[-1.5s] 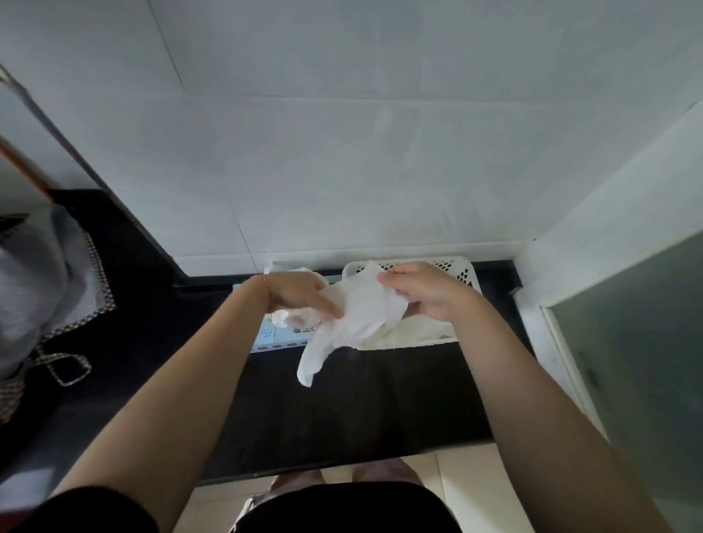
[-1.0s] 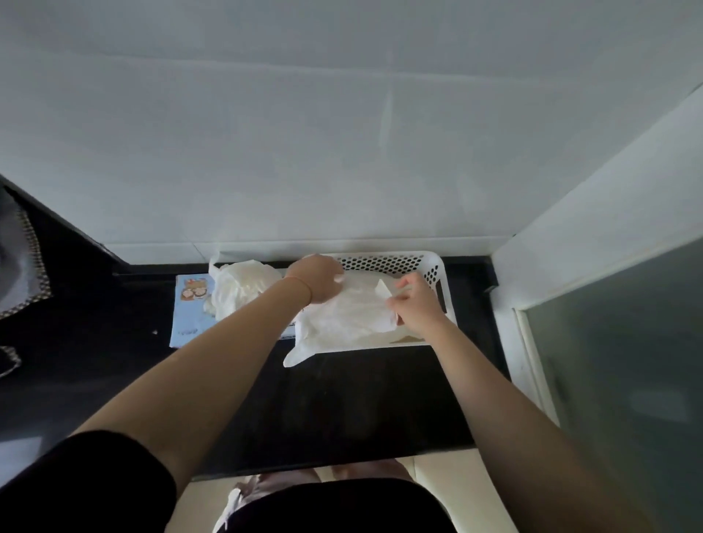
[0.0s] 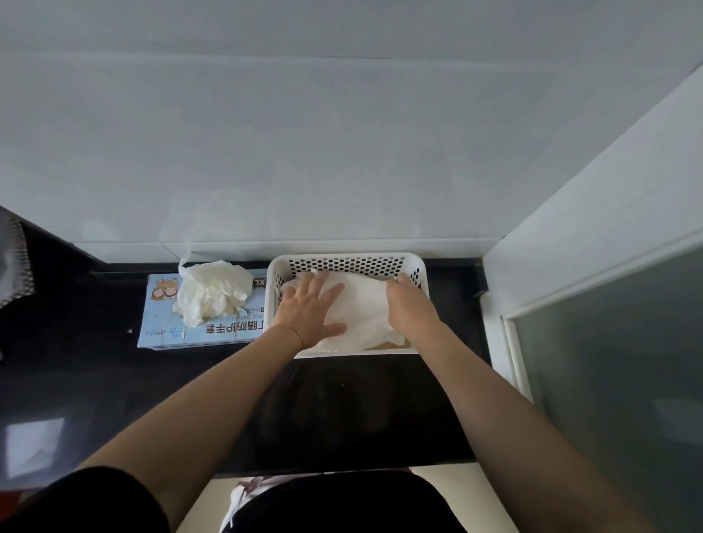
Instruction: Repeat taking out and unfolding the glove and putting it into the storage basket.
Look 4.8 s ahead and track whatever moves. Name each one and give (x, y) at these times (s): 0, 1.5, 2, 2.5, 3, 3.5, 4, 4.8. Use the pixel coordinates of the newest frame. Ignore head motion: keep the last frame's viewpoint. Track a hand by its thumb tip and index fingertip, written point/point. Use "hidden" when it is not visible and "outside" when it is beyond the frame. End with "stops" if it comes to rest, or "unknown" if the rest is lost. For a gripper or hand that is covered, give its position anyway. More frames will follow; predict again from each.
white disposable glove: (357, 312) (281, 327) stops
white disposable glove: hidden (201, 295) (183, 278) (158, 288) (185, 268) (146, 271) (148, 274) (172, 265)
left hand: (345, 324)/(339, 281) (178, 272)/(181, 285) (146, 220)/(147, 243) (159, 235)/(160, 248) (177, 288)/(164, 274) (112, 224)/(115, 234) (118, 242)/(126, 225) (172, 221)/(160, 225)
right hand: (401, 305)/(391, 293) (214, 280)/(219, 267) (228, 265)/(229, 275) (135, 270)/(164, 262) (196, 256)/(197, 259) (204, 279)/(195, 271) (143, 260)/(159, 243) (226, 236)/(218, 237)

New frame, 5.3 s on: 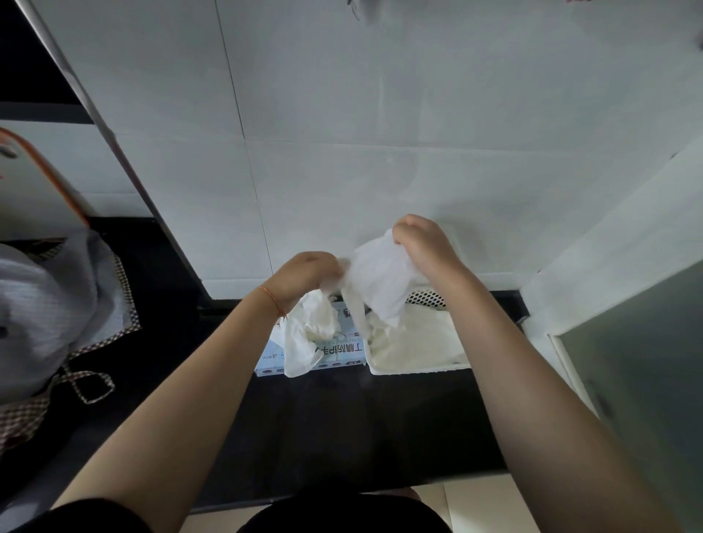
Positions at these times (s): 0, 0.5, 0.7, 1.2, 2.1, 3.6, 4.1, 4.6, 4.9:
white disposable glove: (379, 277) (380, 339) (396, 338) (421, 334) (429, 333) (402, 341) stops
white disposable glove: hidden hidden hidden hidden hidden (327, 277) (324, 292) (328, 307) (342, 302)
left hand: (342, 270)/(334, 281) (370, 303)/(366, 314) (384, 295)/(380, 303) (393, 308)/(401, 300) (415, 362)/(401, 312) (296, 248)/(302, 263) (325, 273)/(327, 273) (328, 294)/(331, 286) (337, 301)/(324, 309)
right hand: (395, 234)/(397, 237) (409, 331)/(406, 330) (425, 323)/(426, 303) (454, 323)/(438, 318) (466, 334)/(458, 316) (338, 254)/(331, 261) (338, 252)/(341, 275) (365, 285)/(354, 277) (379, 264)/(370, 261)

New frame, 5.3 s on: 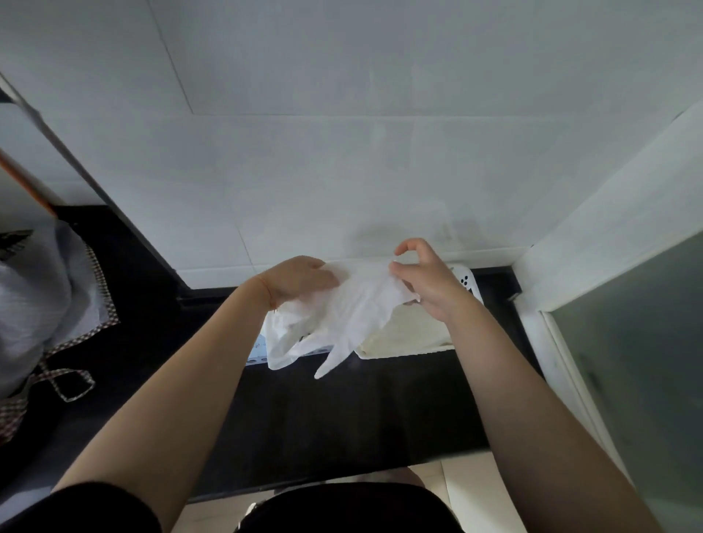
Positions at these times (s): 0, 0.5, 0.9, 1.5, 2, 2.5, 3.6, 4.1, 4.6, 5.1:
white disposable glove: (354, 308) (417, 308) (444, 302) (454, 300) (448, 301) (436, 299) (371, 333) stops
white disposable glove: (283, 339) (283, 339) (283, 339) (283, 339) (283, 339) (283, 339) (289, 326) (283, 291) (296, 278) (291, 292)
left hand: (339, 281)/(329, 292) (362, 310)/(371, 286) (383, 310)/(385, 273) (412, 325)/(395, 285) (405, 348)/(383, 292) (404, 345)/(396, 285) (284, 305)/(262, 308) (272, 264)/(272, 275) (293, 251)/(294, 257) (297, 257)/(291, 267)
right hand: (393, 270)/(393, 257) (428, 306)/(412, 293) (443, 311)/(430, 289) (457, 310)/(442, 300) (460, 297)/(451, 282) (422, 339)/(423, 297) (320, 304)/(325, 311) (278, 292)/(293, 293) (317, 251)/(303, 248) (283, 269)/(296, 259)

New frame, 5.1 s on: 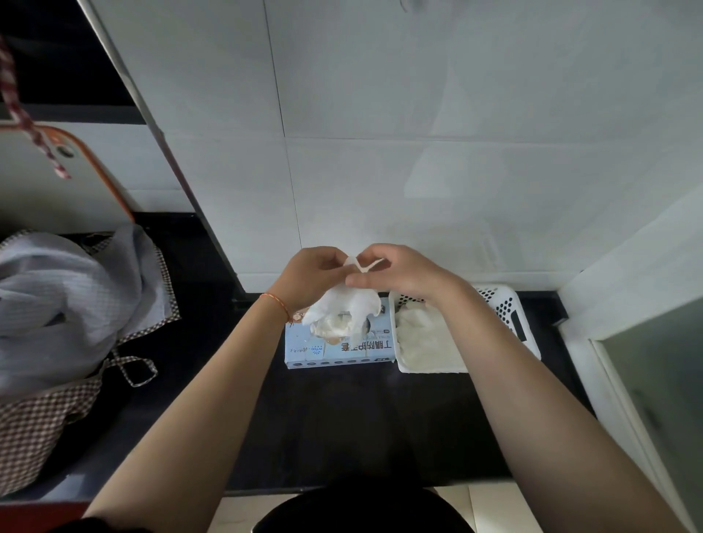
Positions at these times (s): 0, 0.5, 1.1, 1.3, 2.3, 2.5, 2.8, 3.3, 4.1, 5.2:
white disposable glove: (349, 299) (384, 306) (415, 332) (439, 331) (467, 331) (473, 329) (457, 323) stops
white disposable glove: hidden hidden hidden hidden hidden hidden hidden hidden (341, 325) (349, 312)
left hand: (356, 267)/(349, 276) (359, 308)/(344, 313) (384, 301)/(386, 305) (414, 299)/(415, 299) (447, 366)/(436, 314) (448, 350)/(437, 305) (435, 340)/(433, 323) (401, 300)/(404, 305) (334, 334)/(326, 318) (337, 343)/(316, 302)
right hand: (346, 277)/(355, 269) (396, 281)/(398, 280) (450, 310)/(451, 311) (483, 323)/(481, 306) (497, 324)/(485, 320) (495, 320)/(484, 313) (445, 344)/(448, 342) (453, 324)/(457, 330) (360, 320)/(357, 322) (377, 287)/(368, 283)

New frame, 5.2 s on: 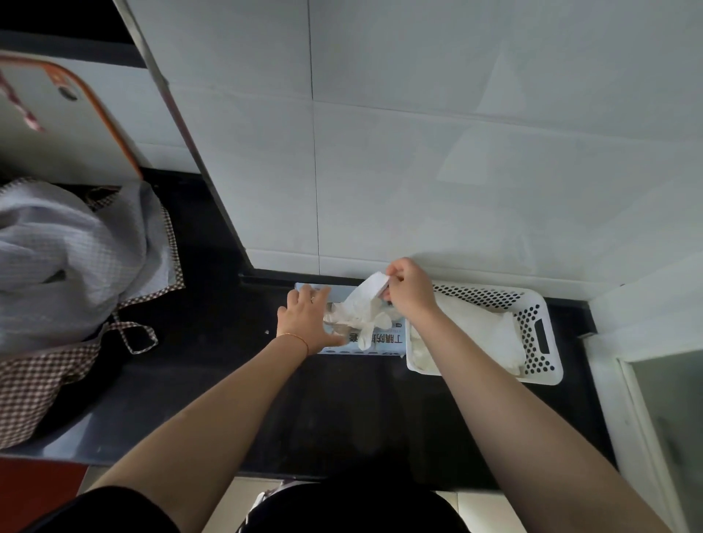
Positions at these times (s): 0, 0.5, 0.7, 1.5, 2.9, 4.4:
white disposable glove: (362, 303) (363, 312) (358, 311) (368, 293) (365, 284) (370, 298)
left hand: (346, 334)/(327, 287) (348, 335)/(331, 283) (349, 336)/(330, 280) (346, 313)/(345, 299) (341, 306)/(334, 305) (358, 265)/(373, 265)
right hand: (395, 279)/(386, 275) (391, 325)/(390, 322) (373, 301)/(370, 313) (390, 253)/(389, 264) (377, 270)/(391, 288) (351, 300)/(368, 271)

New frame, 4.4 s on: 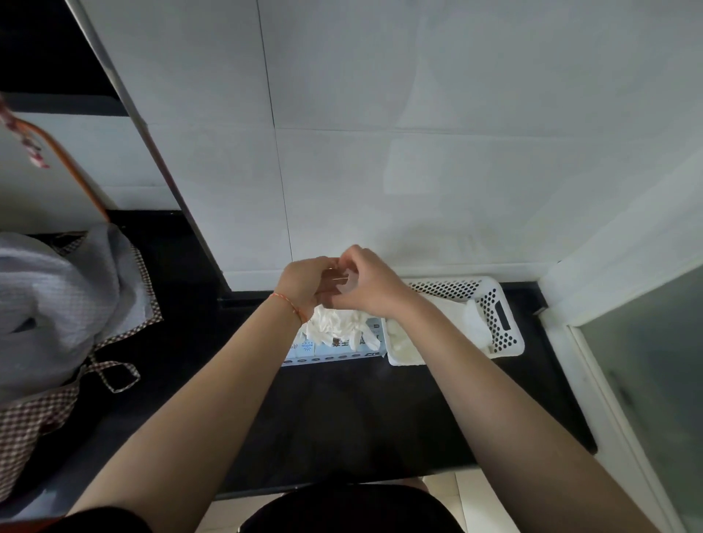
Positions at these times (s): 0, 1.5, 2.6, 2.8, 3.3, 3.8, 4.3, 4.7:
white disposable glove: (345, 292) (369, 303) (440, 324) (444, 328) stops
white disposable glove: hidden hidden (289, 331) (289, 331) (289, 331) (289, 331) (333, 325) (341, 325)
left hand: (331, 269)/(344, 267) (367, 300)/(357, 309) (411, 296)/(413, 298) (433, 302)/(431, 292) (440, 356)/(425, 303) (382, 285)/(378, 287) (324, 299)/(319, 313) (356, 291)/(347, 298)
right hand: (328, 299)/(340, 272) (404, 253)/(402, 261) (485, 309)/(469, 310) (471, 315)/(462, 308) (478, 321)/(470, 303) (400, 298)/(398, 303) (376, 310)/(375, 317) (353, 297)/(352, 295)

